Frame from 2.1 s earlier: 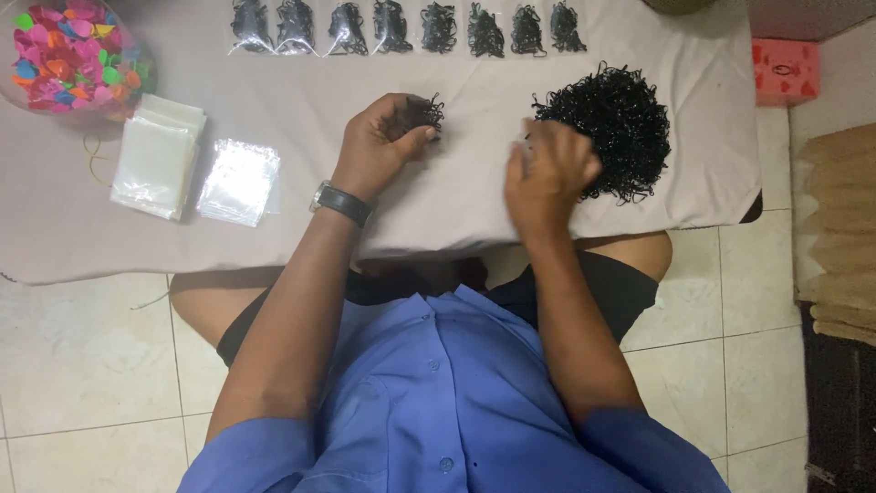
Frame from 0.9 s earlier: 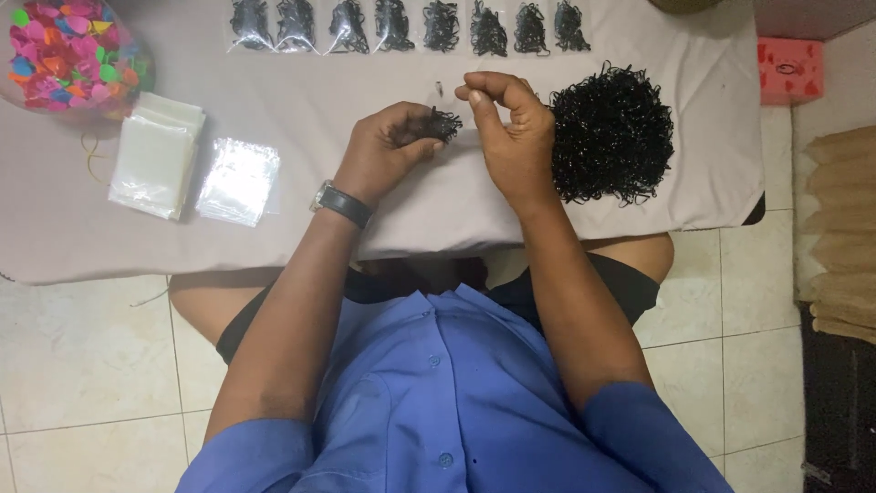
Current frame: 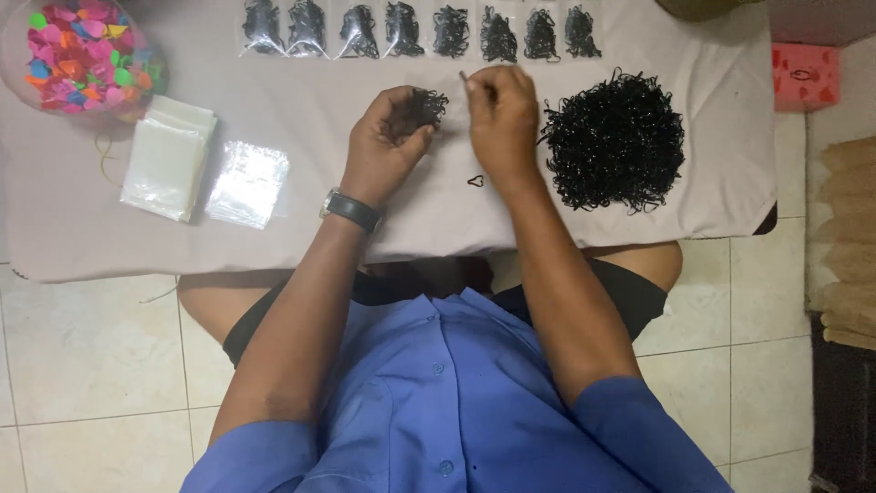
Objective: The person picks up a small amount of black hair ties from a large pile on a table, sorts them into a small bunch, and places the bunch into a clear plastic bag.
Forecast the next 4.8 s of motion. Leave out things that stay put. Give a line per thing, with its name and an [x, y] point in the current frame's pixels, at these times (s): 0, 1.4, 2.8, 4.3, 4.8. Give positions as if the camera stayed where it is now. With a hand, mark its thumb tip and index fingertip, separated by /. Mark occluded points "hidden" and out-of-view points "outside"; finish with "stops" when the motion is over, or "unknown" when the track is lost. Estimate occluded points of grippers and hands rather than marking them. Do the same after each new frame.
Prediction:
clear bag of black hair ties: [426, 108] [441, 120] [432, 113] outside outside
left hand: [429, 129]/[420, 94] [430, 119]/[434, 116] [433, 123]/[425, 103] [440, 121]/[441, 103] [438, 121]/[440, 103]
right hand: [472, 84]/[472, 89] [511, 149]/[512, 148] [484, 155]/[484, 152] outside outside

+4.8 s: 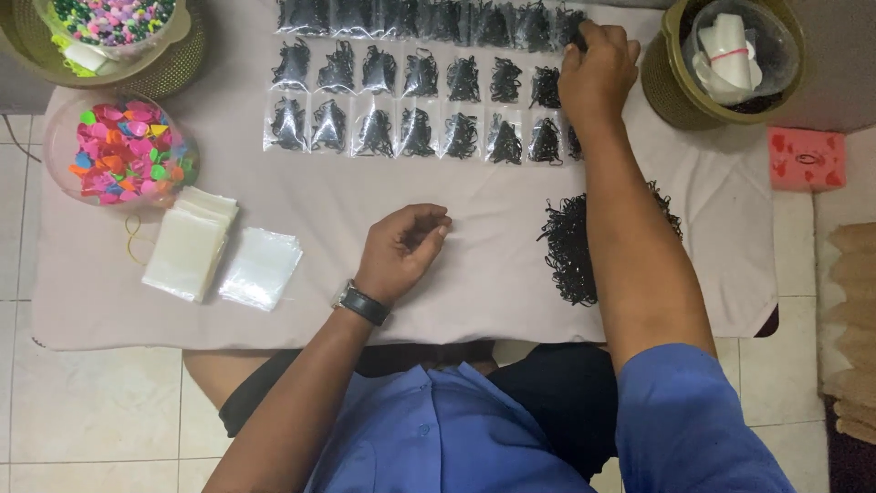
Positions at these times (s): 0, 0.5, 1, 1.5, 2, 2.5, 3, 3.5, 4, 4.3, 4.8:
clear bag of black hair ties: [571, 27] [573, 25] [579, 52] [579, 52] [579, 52] [579, 52] [579, 52] [579, 52] [579, 52] hidden hidden
small clear plastic bag: hidden hidden hidden hidden hidden hidden [268, 261] [267, 288] [444, 296] [445, 305] [450, 306]
left hand: [442, 230]/[445, 213] [443, 229]/[445, 212] [444, 224]/[447, 206] [494, 347]/[514, 330] outside [386, 356]/[380, 329] [276, 279]/[274, 275] [267, 274]/[260, 262] [434, 295]/[440, 302] [438, 294]/[440, 294] [438, 294]/[437, 289]
right hand: [576, 46]/[582, 23] [560, 60]/[560, 35] [535, 209]/[541, 188] [494, 247]/[513, 220] [504, 243]/[523, 217] [514, 271]/[524, 251] [556, 275]/[557, 255] [518, 275]/[515, 255] [442, 291]/[445, 301] [453, 288]/[455, 287] [467, 291]/[479, 275]

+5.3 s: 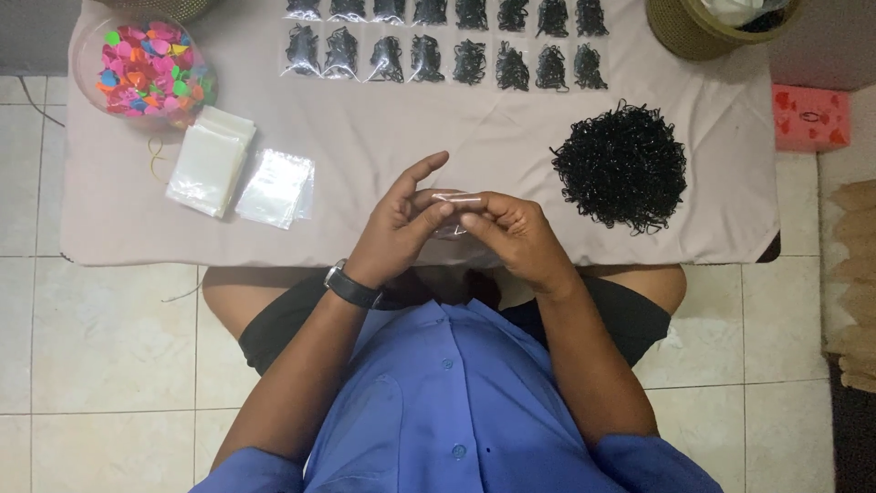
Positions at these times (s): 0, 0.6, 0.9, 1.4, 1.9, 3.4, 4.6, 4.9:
small clear plastic bag: [453, 214] [467, 199] [474, 197] [449, 147] stops
small bunch of black hair ties: hidden hidden hidden hidden [534, 135] [439, 148] [428, 149] [429, 148]
left hand: [456, 206]/[449, 154] [473, 214]/[480, 161] [481, 204]/[490, 163] [456, 162]/[442, 117] [457, 160]/[443, 115] [452, 158]/[445, 113] stops
right hand: [454, 213]/[440, 204] [465, 209]/[468, 185] [474, 211]/[484, 184] [580, 178]/[593, 163] [532, 146]/[537, 139] [471, 142]/[463, 136] [502, 113]/[501, 110] [475, 124]/[475, 121]

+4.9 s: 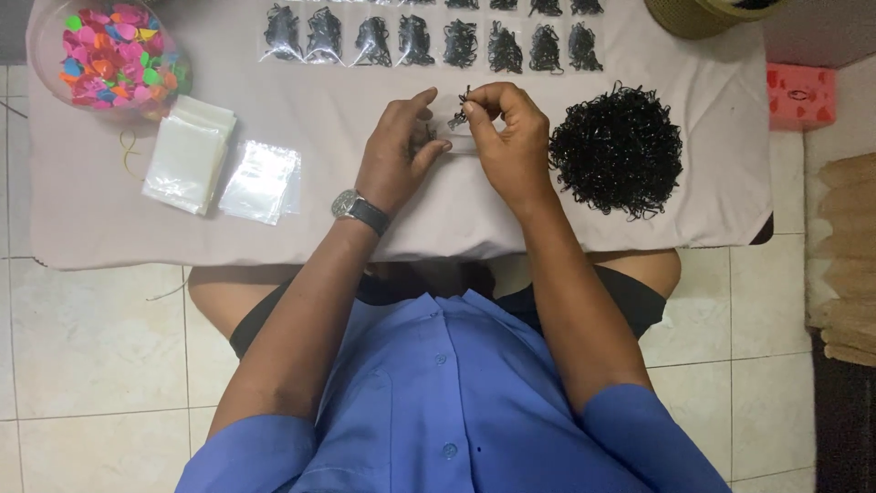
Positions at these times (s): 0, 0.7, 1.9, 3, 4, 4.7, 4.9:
right hand: [472, 106]/[472, 102] [458, 118]/[457, 110] [452, 107]/[447, 104] [535, 85]/[529, 73] [458, 91]/[457, 90] [491, 89]/[487, 77] [576, 140]/[606, 117]

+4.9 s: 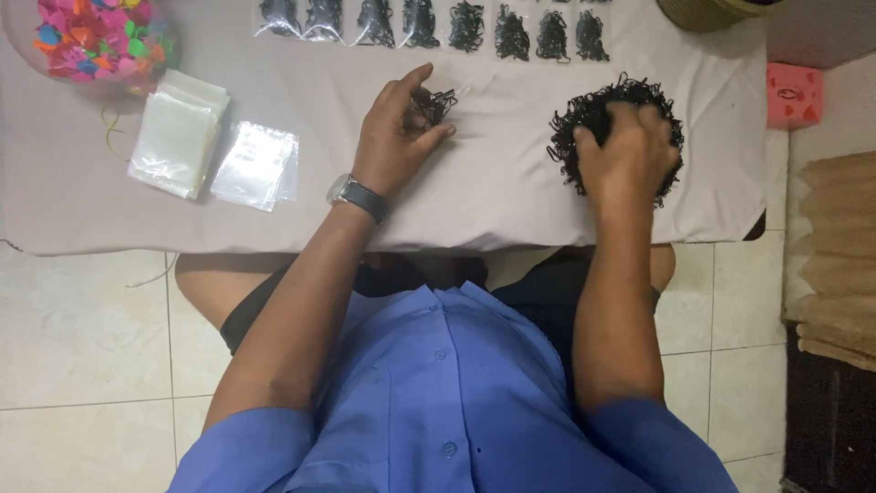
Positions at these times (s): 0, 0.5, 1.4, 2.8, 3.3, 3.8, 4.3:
right hand: [580, 131]/[611, 109] [616, 135]/[622, 122] [478, 80]/[472, 71] [453, 80]/[454, 82] [454, 83]/[456, 81] [457, 73]/[448, 59] [510, 105]/[510, 92]

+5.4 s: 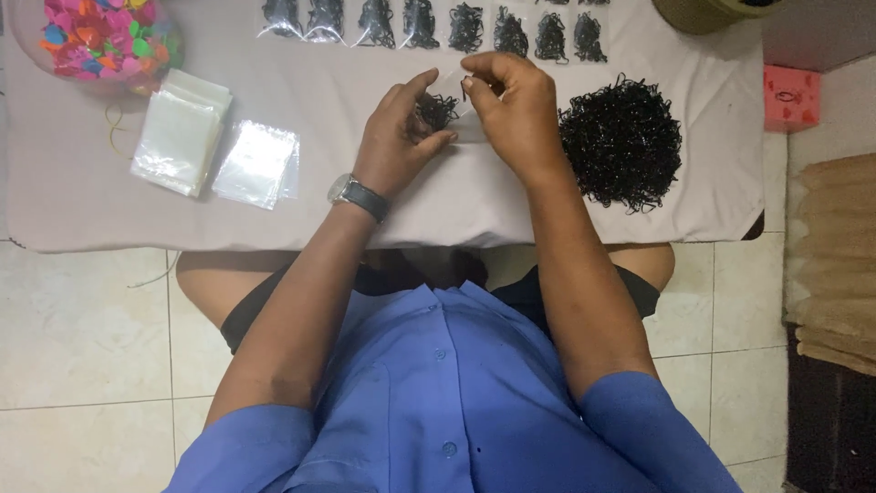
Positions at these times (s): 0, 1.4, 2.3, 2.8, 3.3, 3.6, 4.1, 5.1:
small clear plastic bag: [448, 112] [442, 120] [432, 122] [436, 123] [434, 121] [437, 125] [439, 127] [427, 112]
left hand: [451, 137]/[436, 72] [451, 127]/[446, 130] [446, 136]/[443, 121] [451, 140]/[449, 122] [445, 137]/[443, 110] [446, 144]/[446, 115] [441, 147]/[449, 120] [439, 125]/[437, 113]
right hand: [470, 83]/[462, 64] [462, 120]/[457, 100] [479, 87]/[477, 90] [472, 88]/[458, 85] [587, 148]/[591, 141] [577, 126]/[580, 122] [457, 100]/[457, 103] [779, 272]/[796, 259]

